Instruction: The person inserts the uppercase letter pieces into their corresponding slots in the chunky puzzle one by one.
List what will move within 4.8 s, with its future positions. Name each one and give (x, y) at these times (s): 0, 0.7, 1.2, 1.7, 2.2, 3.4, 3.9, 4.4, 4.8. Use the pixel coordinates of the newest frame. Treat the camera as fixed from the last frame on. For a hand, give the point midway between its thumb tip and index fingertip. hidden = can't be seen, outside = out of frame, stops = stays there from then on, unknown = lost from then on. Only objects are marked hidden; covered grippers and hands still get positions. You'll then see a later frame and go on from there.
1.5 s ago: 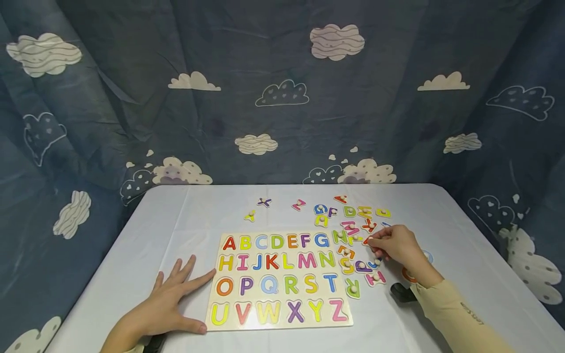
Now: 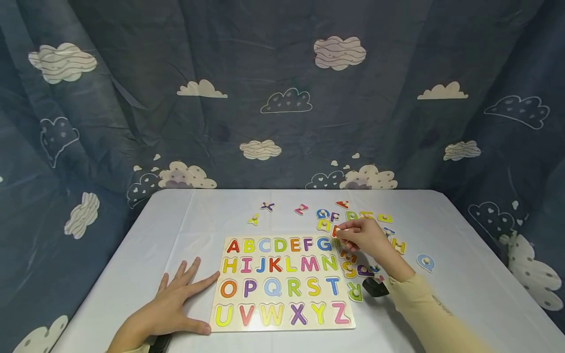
red letter A piece: (337, 231) (292, 233) (259, 236) (234, 244) stops
right hand: (344, 231) (300, 232) (268, 235) (246, 243) (240, 245) (271, 226) (326, 209) (368, 206) (386, 212)

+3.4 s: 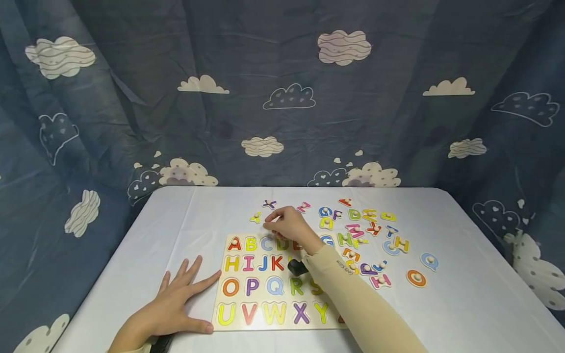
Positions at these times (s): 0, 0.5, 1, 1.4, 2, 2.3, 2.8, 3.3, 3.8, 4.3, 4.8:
yellow letter B piece: (388, 217) (388, 217) (388, 217) (388, 217) (386, 216) (387, 216) (391, 216) (390, 216) (388, 216) (385, 214) (374, 208)
right hand: (273, 225) (329, 208) (371, 204) (390, 211) (395, 215) (395, 216) (400, 218) (399, 216) (396, 215) (394, 213) (382, 206)

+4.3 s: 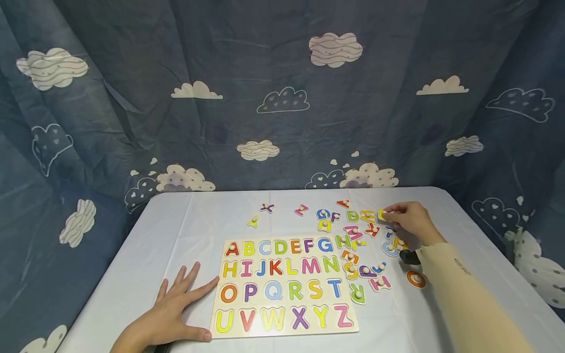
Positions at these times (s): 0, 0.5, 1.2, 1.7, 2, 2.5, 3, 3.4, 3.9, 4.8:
yellow letter B piece: (382, 215) (371, 209) (340, 209) (308, 219) (289, 223) (263, 235) (248, 245) stops
right hand: (392, 213) (379, 207) (349, 210) (317, 218) (298, 223) (272, 234) (259, 242) (256, 247) (256, 247) (277, 239)

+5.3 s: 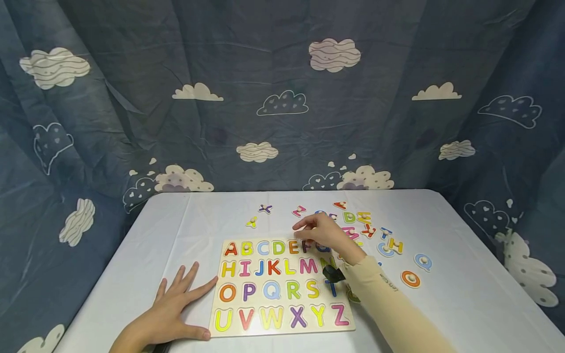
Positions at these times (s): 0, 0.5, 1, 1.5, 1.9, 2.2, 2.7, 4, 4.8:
light blue letter C piece: (386, 249) (386, 249) (386, 249) (386, 249) (386, 249) (386, 249) (384, 248) (377, 248) (374, 245)
right hand: (302, 232) (333, 227) (358, 228) (386, 233) (391, 243) (392, 248) (390, 249) (384, 249) (381, 244)

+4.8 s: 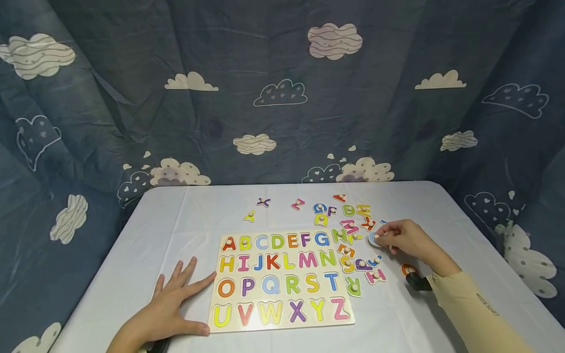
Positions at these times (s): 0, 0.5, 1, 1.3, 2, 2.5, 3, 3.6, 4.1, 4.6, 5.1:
light blue letter C piece: (374, 239) (369, 236) (349, 232) (329, 233) (284, 235) (263, 242) stops
right hand: (381, 238) (375, 235) (356, 234) (337, 233) (294, 235) (273, 240) (270, 242) (279, 233) (313, 214) (348, 204) (358, 208)

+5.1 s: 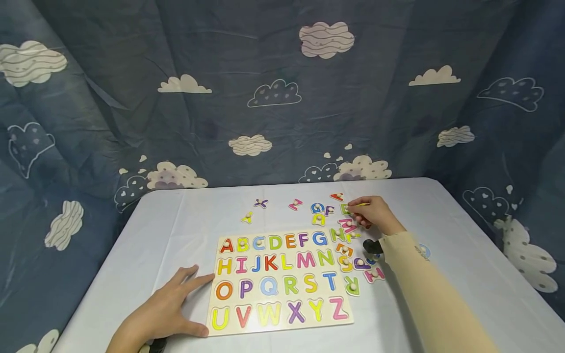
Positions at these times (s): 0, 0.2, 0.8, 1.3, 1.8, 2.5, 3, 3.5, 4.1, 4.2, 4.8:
green letter D piece: (346, 209) (346, 209) (346, 209) (346, 208) (342, 208) (325, 212) (307, 221) (287, 232) (273, 241) stops
right hand: (355, 207) (354, 207) (354, 208) (354, 207) (351, 207) (334, 211) (316, 220) (296, 231) (283, 241) (283, 241) (288, 237)

